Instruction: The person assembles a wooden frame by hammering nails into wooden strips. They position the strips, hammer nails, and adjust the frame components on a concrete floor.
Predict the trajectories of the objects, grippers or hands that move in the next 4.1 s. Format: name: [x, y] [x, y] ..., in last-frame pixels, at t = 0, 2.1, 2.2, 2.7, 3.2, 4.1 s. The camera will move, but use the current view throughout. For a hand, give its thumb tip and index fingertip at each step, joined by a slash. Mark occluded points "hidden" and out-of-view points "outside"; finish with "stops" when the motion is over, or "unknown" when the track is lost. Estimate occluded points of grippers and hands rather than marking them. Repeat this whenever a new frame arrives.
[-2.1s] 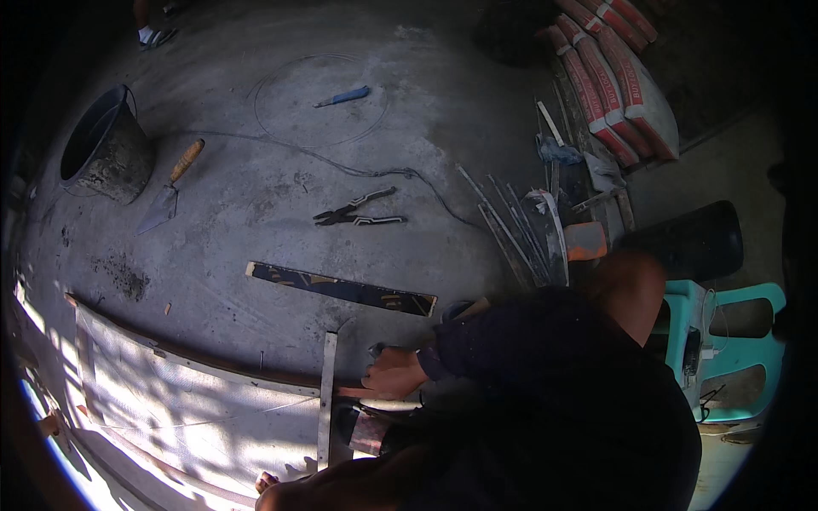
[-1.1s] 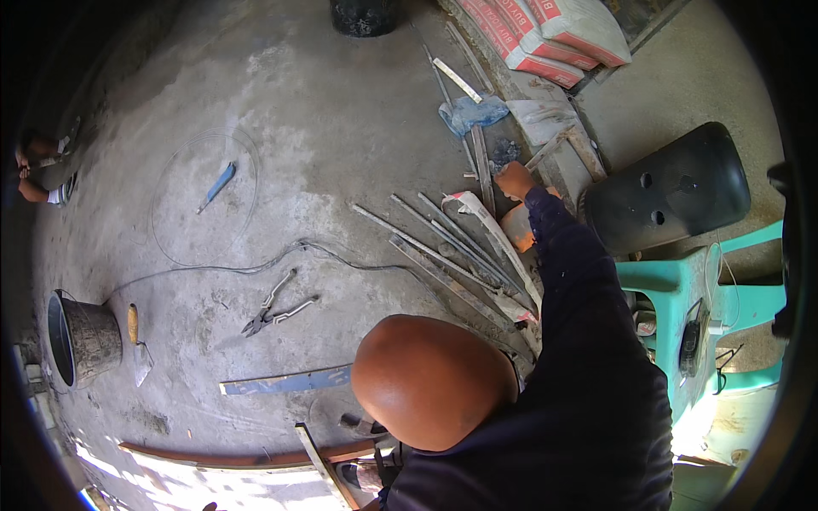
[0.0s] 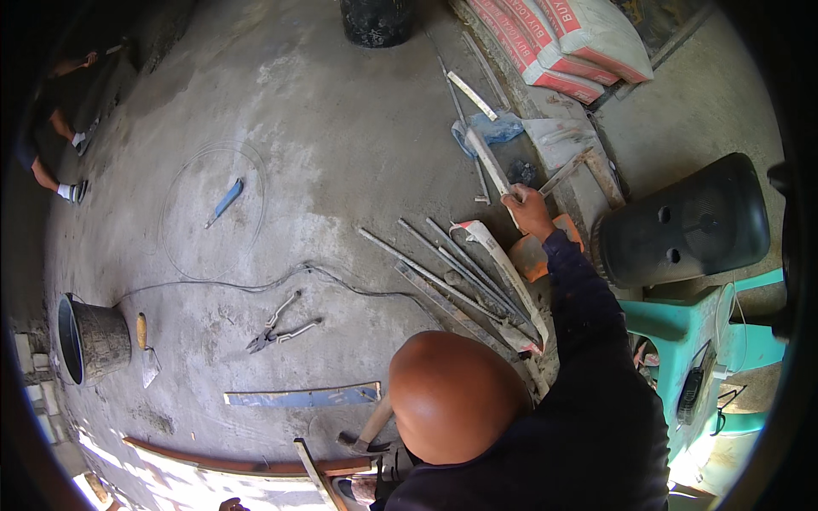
weathered wooden strip with nails: [493, 171] [210, 300] [181, 386] [191, 496] outside [179, 468]
left hand: [238, 506]/[237, 498] [233, 492]/[221, 480] [245, 493]/[232, 480] [254, 478]/[249, 458] [228, 470]/[212, 482] [262, 460]/[262, 449]
right hand: [503, 192]/[508, 186] [146, 190]/[145, 179] [117, 292]/[108, 285] [126, 492]/[123, 492] outside [127, 500]/[128, 497]

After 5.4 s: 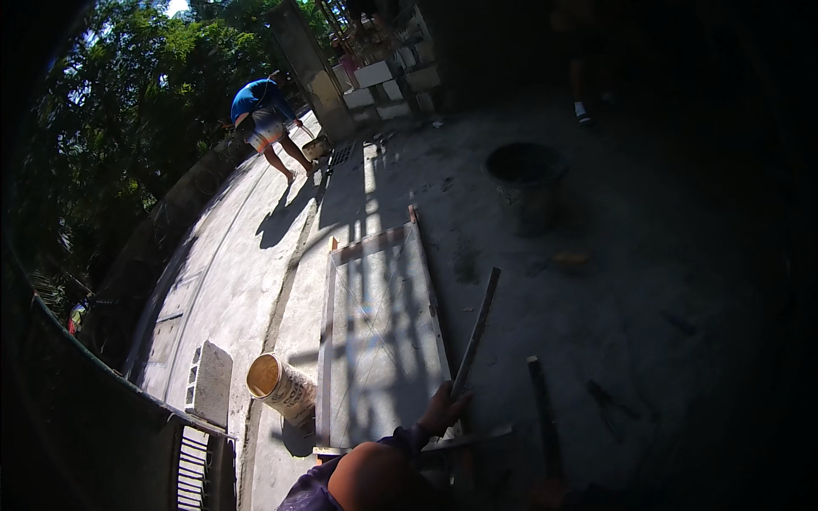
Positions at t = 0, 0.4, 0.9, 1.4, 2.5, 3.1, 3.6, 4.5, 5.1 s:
claw hammer with wooden handle: hidden hidden [541, 467] [516, 389] [468, 357] [480, 344] [475, 370] [482, 351] [489, 339]
weathered wooden strip with nails: [476, 336] [449, 356] [430, 392] [417, 388] [413, 390] [414, 390] [414, 386] [434, 358] [438, 353]
left hand: [469, 394]/[461, 391] [422, 402]/[418, 405] [402, 432]/[396, 435] [383, 421]/[364, 424] [376, 420]/[361, 415] [374, 416]/[361, 411] [374, 413]/[360, 408] [413, 381]/[401, 381] [416, 378]/[405, 378]
right hand: [521, 510]/[528, 496] [520, 510]/[529, 504] [549, 495]/[556, 473] [517, 414]/[518, 413] [469, 379]/[482, 374] [477, 375]/[492, 373] [480, 387]/[497, 387] [484, 381]/[494, 375] [471, 369]/[484, 361]

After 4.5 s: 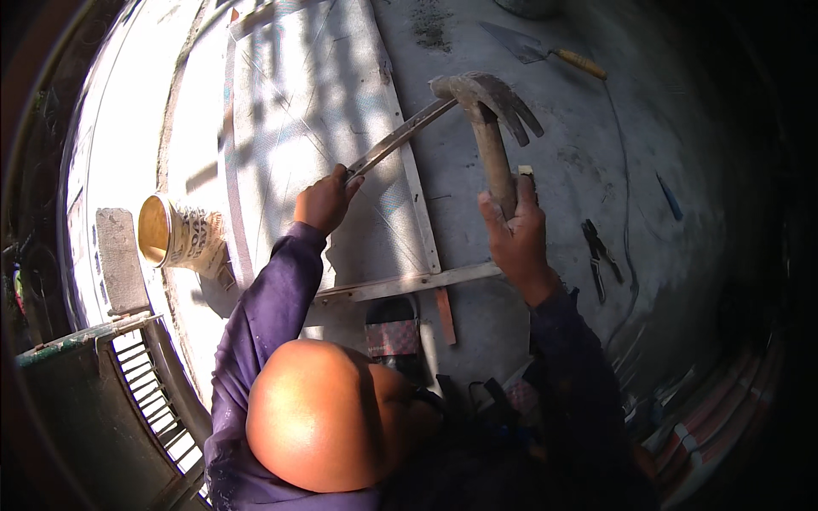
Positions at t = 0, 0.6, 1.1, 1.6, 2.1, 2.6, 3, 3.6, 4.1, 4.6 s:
claw hammer with wooden handle: [492, 151] [509, 137] [538, 97] [572, 121] [502, 169] [457, 147] [492, 168] [508, 209] [453, 183] [526, 207]
weathered wooden strip with nails: [386, 146] [393, 139] [394, 140] [394, 139] [393, 140] [395, 139] [394, 144] [449, 194] [407, 151] [400, 129]
left hand: [356, 181]/[338, 181] [360, 177]/[343, 176] [357, 177]/[338, 176] [355, 181]/[337, 180] [356, 180]/[338, 178] [356, 179]/[338, 176] [355, 180]/[335, 174] [429, 143]/[429, 77] [415, 173]/[422, 185] [369, 162]/[375, 182]
right hand: [486, 200]/[499, 191] [466, 176]/[484, 164] [491, 154]/[503, 153] [488, 163]/[500, 160] [467, 189]/[486, 166] [459, 175]/[477, 176] [483, 201]/[499, 200] [489, 238]/[490, 233] [430, 204]/[435, 195] [506, 230]/[511, 221]

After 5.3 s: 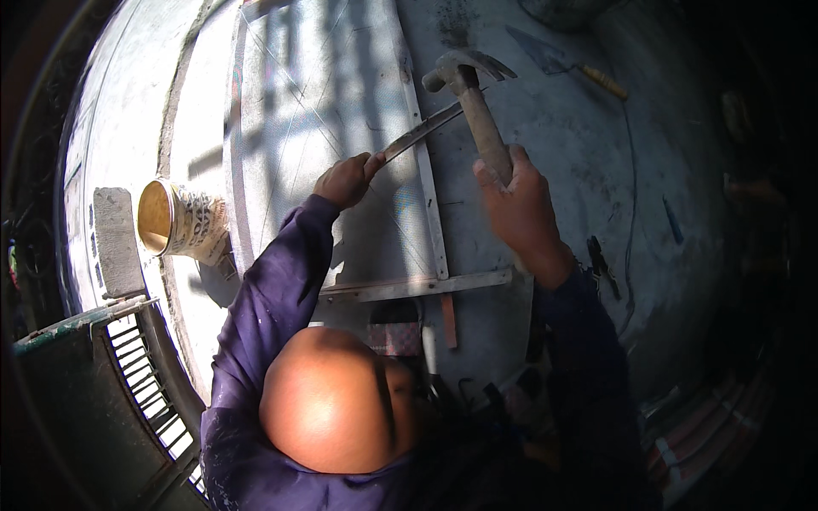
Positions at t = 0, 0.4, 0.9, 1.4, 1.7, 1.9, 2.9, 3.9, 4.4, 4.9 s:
claw hammer with wooden handle: [486, 134] [487, 135] [479, 136] [472, 165] [493, 149] [468, 154] [590, 203] [647, 176] [612, 191] [523, 172]
weathered wooden strip with nails: [409, 138] [410, 138] [413, 138] [414, 134] [412, 136] [416, 134] [384, 134] [477, 143] [469, 153] [439, 157]
left hand: [380, 155]/[368, 170] [381, 153]/[369, 172] [381, 152]/[368, 171] [383, 147]/[370, 165] [384, 148]/[367, 168] [384, 145]/[366, 167] [323, 197]/[322, 200] [369, 220]/[357, 209] stops
right hand: [481, 162]/[498, 161] [477, 159]/[497, 162] [476, 165]/[497, 165] [471, 191]/[488, 184] [469, 180]/[486, 175] [471, 188]/[486, 185] [556, 217]/[564, 214] [627, 188]/[622, 182] [589, 199]/[601, 184] [510, 191]/[537, 170]

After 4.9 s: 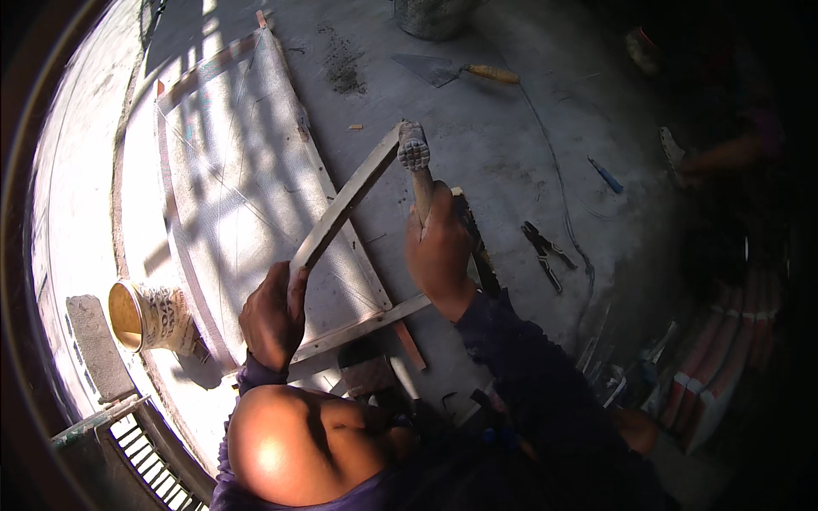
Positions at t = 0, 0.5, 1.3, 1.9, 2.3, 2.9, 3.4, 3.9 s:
claw hammer with wooden handle: [422, 189] [462, 150] [372, 176] [417, 121] [394, 128] [415, 122] [376, 184] [374, 187]
weathered wooden strip with nails: [344, 202] [287, 218] [277, 209] stops
left hand: [298, 272]/[289, 270] [248, 244]/[243, 279] [236, 228]/[227, 250] [232, 224]/[221, 247] [234, 225]/[221, 250] [231, 225]/[228, 239] [233, 225]/[226, 247] [236, 222]/[226, 246]
right hand: [416, 211]/[433, 183] [430, 166]/[448, 155] [370, 188]/[393, 188] [400, 154]/[404, 160] [385, 161]/[393, 171] [397, 164]/[405, 167] [371, 184]/[391, 191] [371, 201]/[388, 195]

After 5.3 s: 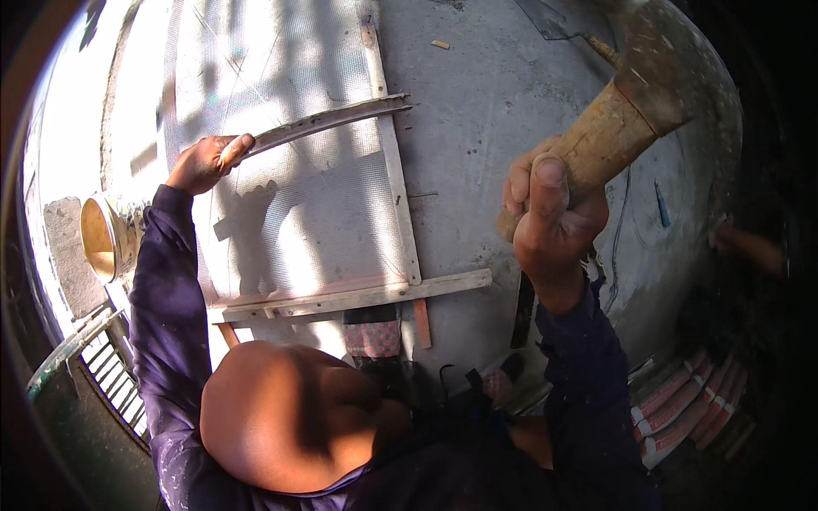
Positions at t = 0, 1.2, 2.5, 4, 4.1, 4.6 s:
claw hammer with wooden handle: [607, 134] [545, 223] [503, 234] [507, 233] [511, 228] [517, 231]
weathered wooden strip with nails: [313, 123] [324, 137] [285, 112] [327, 156] [330, 154] [323, 94]
left hand: [248, 137]/[235, 159] [259, 171]/[252, 192] [281, 153]/[276, 175] [320, 175]/[337, 195] [322, 172]/[342, 189] [302, 75]/[337, 83]
right hand: [529, 168]/[518, 172] [534, 227]/[527, 246] [490, 238]/[495, 234] [484, 182]/[496, 172] [495, 220]/[514, 209] [507, 236]/[524, 231]

